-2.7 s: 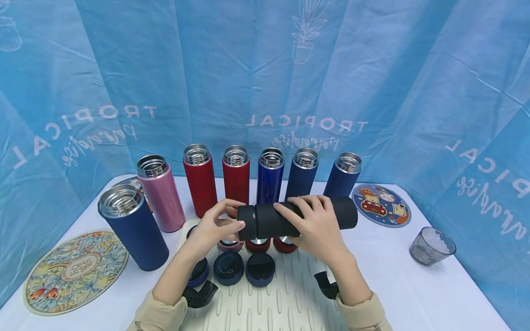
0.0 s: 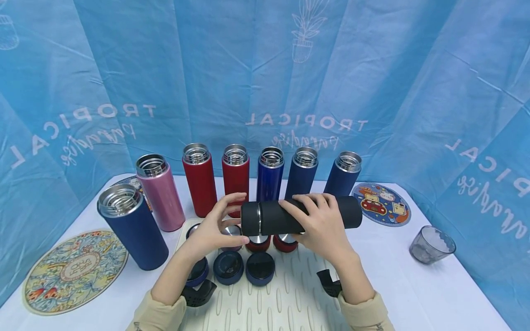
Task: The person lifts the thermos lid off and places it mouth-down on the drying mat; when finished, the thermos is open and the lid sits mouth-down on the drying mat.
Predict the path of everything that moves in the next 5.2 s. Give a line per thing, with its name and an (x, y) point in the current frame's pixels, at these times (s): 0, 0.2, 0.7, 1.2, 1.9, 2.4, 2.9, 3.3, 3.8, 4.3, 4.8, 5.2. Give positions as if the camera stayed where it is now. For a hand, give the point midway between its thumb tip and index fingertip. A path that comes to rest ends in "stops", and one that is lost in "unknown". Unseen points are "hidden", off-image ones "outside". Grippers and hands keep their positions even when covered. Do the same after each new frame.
black thermos body: (311, 215) (310, 216) (309, 215) (311, 215) (311, 215) (312, 215) (311, 215) (311, 215) (313, 213) (318, 202) (366, 209) (368, 216)
right hand: (278, 218) (279, 218) (278, 218) (279, 217) (279, 218) (280, 217) (280, 217) (279, 217) (285, 214) (311, 202) (360, 200) (366, 204)

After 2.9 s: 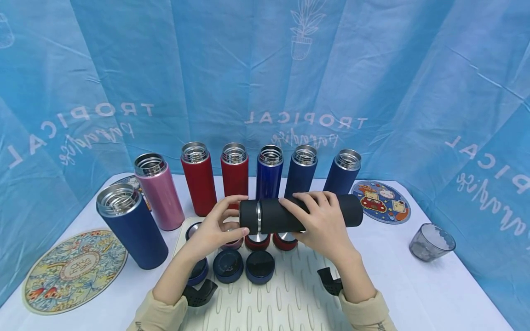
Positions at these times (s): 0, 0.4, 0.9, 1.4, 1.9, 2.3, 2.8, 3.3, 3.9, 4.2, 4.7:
black thermos body: (311, 213) (310, 213) (313, 212) (317, 201) (365, 207) (368, 214) (368, 214) (368, 214) hidden hidden hidden
black thermos lid: (248, 217) (246, 217) (245, 214) (245, 214) (245, 216) (246, 217) (254, 221) (292, 256) (303, 266) (302, 267) hidden
left hand: (243, 212) (244, 213) (243, 214) (243, 213) (244, 215) (245, 216) (252, 220) (293, 254) (302, 265) (302, 267) unknown
right hand: (279, 216) (279, 216) (285, 213) (311, 200) (359, 198) (366, 202) stops

